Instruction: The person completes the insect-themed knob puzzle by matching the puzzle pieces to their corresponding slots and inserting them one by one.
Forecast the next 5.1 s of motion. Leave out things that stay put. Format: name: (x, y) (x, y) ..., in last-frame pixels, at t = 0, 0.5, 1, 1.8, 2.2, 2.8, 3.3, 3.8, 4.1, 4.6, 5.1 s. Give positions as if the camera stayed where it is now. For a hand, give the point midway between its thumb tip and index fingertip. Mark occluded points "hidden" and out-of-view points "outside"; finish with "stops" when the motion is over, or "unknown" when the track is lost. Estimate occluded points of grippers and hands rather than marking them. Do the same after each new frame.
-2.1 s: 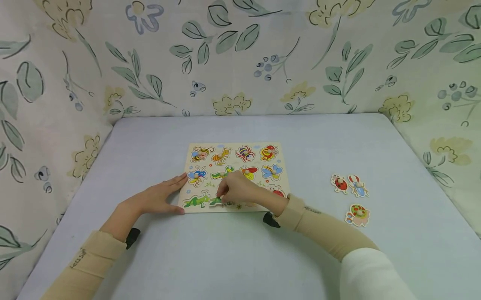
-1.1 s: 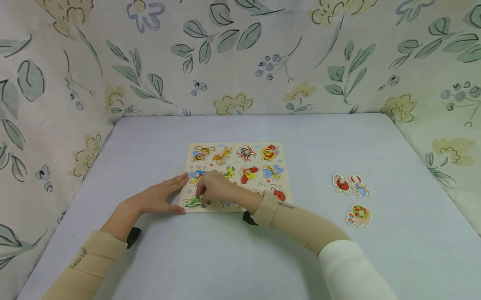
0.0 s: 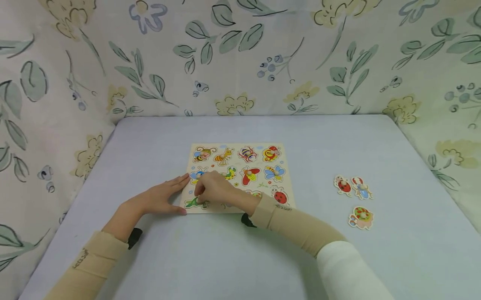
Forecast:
right hand: (194, 200) (221, 195) (263, 186) (316, 187) (334, 183) (355, 183) (362, 185) stops

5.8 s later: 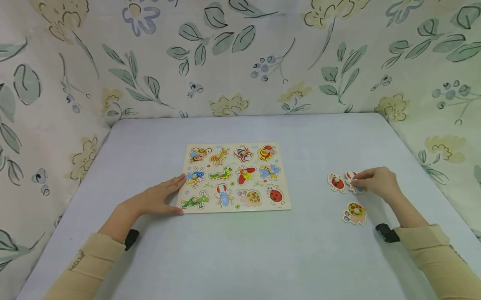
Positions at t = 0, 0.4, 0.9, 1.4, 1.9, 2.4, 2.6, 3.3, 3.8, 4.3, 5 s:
blue stag beetle puzzle piece: (354, 182) (347, 180) (340, 180) (329, 181) (318, 183) (307, 183) (303, 184) (288, 186) (279, 188) (273, 191) (265, 191)
right hand: (356, 182) (349, 180) (341, 180) (330, 181) (317, 183) (308, 183) (304, 184) (288, 186) (279, 189) (273, 191) (263, 192)

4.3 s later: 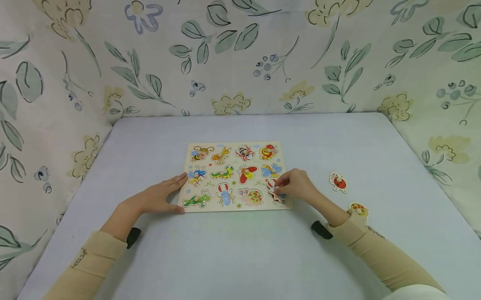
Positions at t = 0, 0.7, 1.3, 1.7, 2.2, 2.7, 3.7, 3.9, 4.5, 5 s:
blue stag beetle puzzle piece: (275, 190) (266, 190) (255, 193) (252, 193) (243, 194) (234, 195) (225, 196) stops
right hand: (275, 190) (265, 191) (255, 194) (251, 194) (241, 196) (231, 199) (220, 198) (221, 198) (221, 198) (229, 195)

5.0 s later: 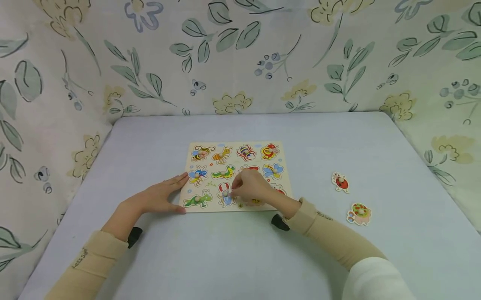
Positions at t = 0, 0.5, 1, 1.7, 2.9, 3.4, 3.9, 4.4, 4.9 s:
right hand: (230, 195) (250, 194) (269, 194) (295, 194) (346, 202) (358, 209) (358, 214) stops

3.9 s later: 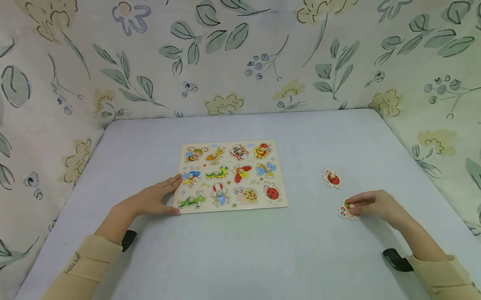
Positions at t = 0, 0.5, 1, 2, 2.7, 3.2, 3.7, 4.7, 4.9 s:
pink and yellow snail puzzle piece: (349, 210) (350, 210) (348, 208) (323, 199) (306, 198) (297, 197) (290, 197) (269, 196) (263, 195)
right hand: (349, 209) (350, 211) (348, 207) (326, 198) (307, 199) (298, 198) (292, 197) (270, 195) (265, 195)

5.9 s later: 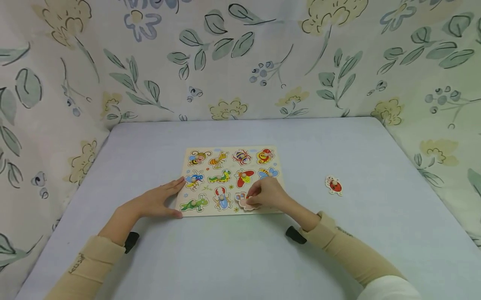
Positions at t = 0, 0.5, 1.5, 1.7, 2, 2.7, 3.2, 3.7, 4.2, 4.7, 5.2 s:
right hand: (247, 201) (245, 202) (246, 203) (246, 203) (253, 202) (272, 198) (293, 183) (317, 181) (330, 179) (333, 185) (334, 185)

